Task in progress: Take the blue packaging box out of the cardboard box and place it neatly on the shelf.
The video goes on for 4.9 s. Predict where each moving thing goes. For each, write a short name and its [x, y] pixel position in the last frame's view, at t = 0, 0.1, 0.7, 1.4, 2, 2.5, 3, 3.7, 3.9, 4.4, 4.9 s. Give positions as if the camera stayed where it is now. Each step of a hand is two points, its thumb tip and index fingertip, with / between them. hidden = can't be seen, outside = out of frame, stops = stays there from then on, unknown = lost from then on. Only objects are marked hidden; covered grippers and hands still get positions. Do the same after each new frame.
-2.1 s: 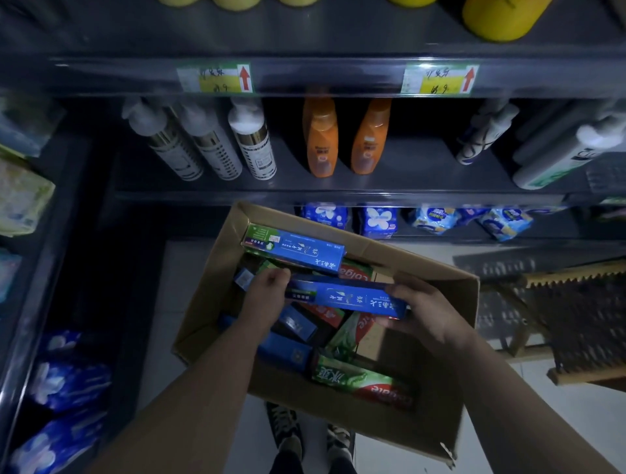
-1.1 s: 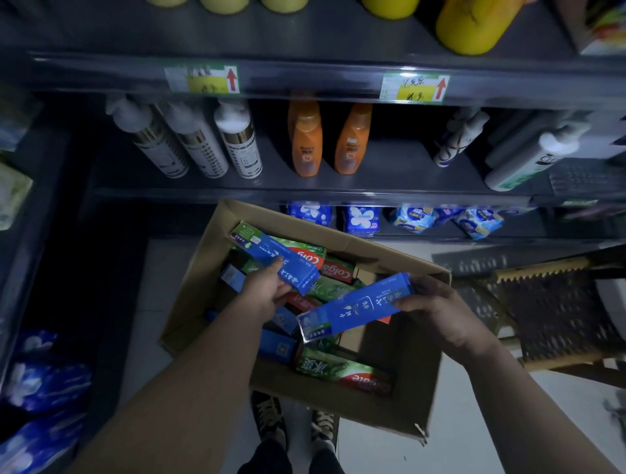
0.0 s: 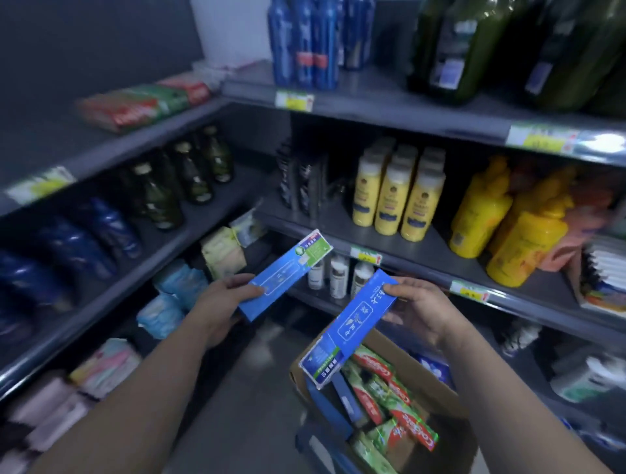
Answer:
blue toothpaste box with dark end: [349, 328] [320, 318] outside outside outside outside outside outside outside outside outside
blue toothpaste box with green end: [286, 275] [263, 272] outside outside outside outside outside outside outside outside outside
left hand: [264, 291]/[258, 279] [235, 289]/[230, 274] outside outside outside outside outside outside outside outside outside
right hand: [382, 290]/[378, 285] [355, 276]/[353, 275] [36, 225]/[35, 241] outside outside outside outside outside outside outside outside

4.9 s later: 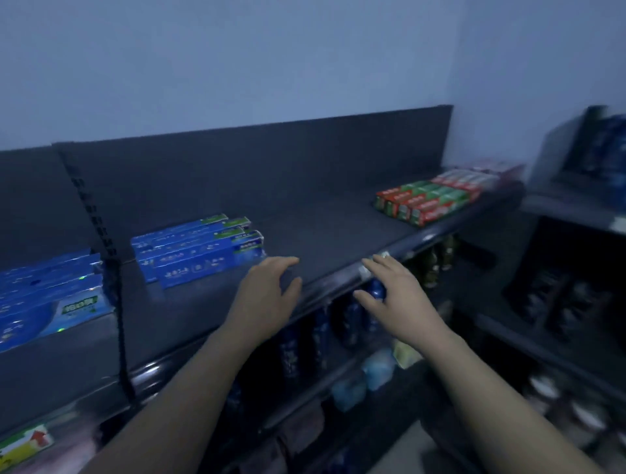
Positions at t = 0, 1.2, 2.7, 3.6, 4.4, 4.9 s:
left hand: [300, 277]/[296, 261] outside outside outside outside outside
right hand: [355, 288]/[362, 255] outside outside outside outside outside

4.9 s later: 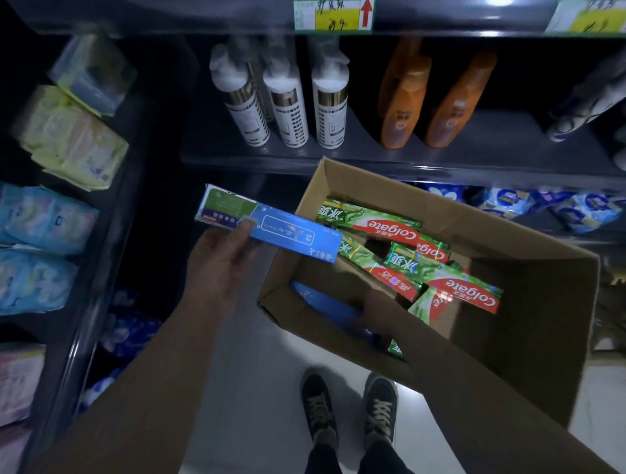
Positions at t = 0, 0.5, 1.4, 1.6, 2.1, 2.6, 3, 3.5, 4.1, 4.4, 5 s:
blue toothpaste box with green end: [269, 224] [282, 230] [277, 258] [297, 286] [320, 366] hidden hidden hidden hidden hidden hidden
blue toothpaste box with green end: [333, 310] [332, 299] [419, 269] [471, 280] outside hidden hidden hidden hidden hidden hidden
left hand: [252, 223]/[250, 220] [263, 230]/[262, 222] [240, 223]/[252, 226] [245, 223]/[283, 239] [335, 179]/[342, 229] unknown
right hand: [348, 323]/[349, 305] [353, 313]/[349, 288] [476, 264]/[457, 280] [558, 258]/[511, 281] outside unknown

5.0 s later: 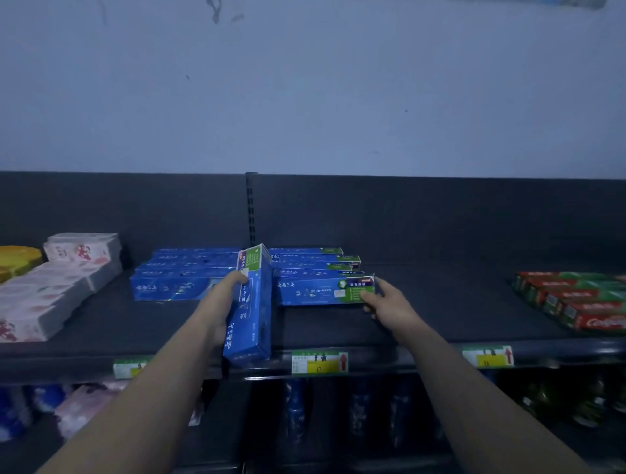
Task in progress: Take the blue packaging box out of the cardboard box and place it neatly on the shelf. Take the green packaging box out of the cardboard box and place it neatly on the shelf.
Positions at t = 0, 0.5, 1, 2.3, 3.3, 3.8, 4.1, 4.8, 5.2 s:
blue toothpaste box with green end: [249, 304] [277, 285] [334, 294] [316, 310] stops
blue toothpaste box with green end: [326, 290] [307, 293] stops
left hand: [252, 278]/[260, 288] [282, 274]/[273, 258] [302, 300]/[301, 282] [316, 318]/[316, 311] outside unknown
right hand: [362, 292]/[359, 284] [355, 272]/[360, 257] [380, 254]/[371, 261] [395, 330]/[407, 298] unknown

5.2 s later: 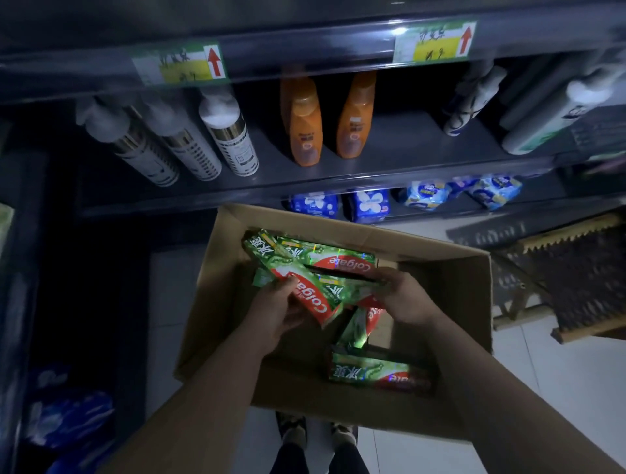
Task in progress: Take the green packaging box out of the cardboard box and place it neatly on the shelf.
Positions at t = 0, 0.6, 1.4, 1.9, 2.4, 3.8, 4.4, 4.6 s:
green and red Colgate box: [292, 277] [269, 297] hidden hidden hidden hidden hidden hidden
left hand: [297, 279]/[299, 282] [269, 291]/[264, 284] unknown
right hand: [365, 291]/[360, 278] [366, 318]/[375, 293] unknown

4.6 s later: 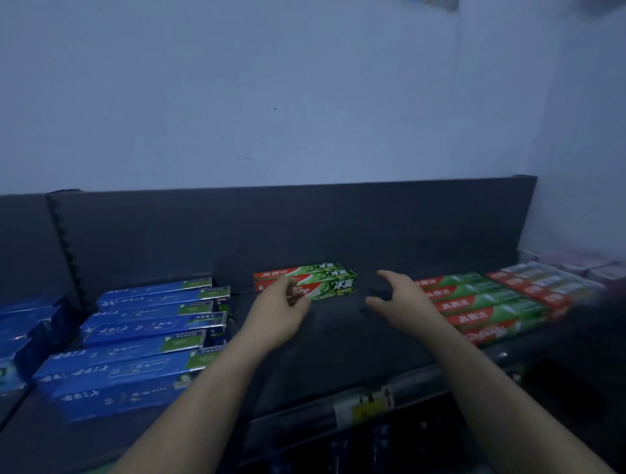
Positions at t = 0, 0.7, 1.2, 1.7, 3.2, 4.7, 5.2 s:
green and red Colgate box: hidden hidden hidden hidden hidden outside [273, 390]
green and red Colgate box: hidden hidden hidden hidden hidden outside [407, 424]
left hand: [307, 293]/[298, 278] outside unknown

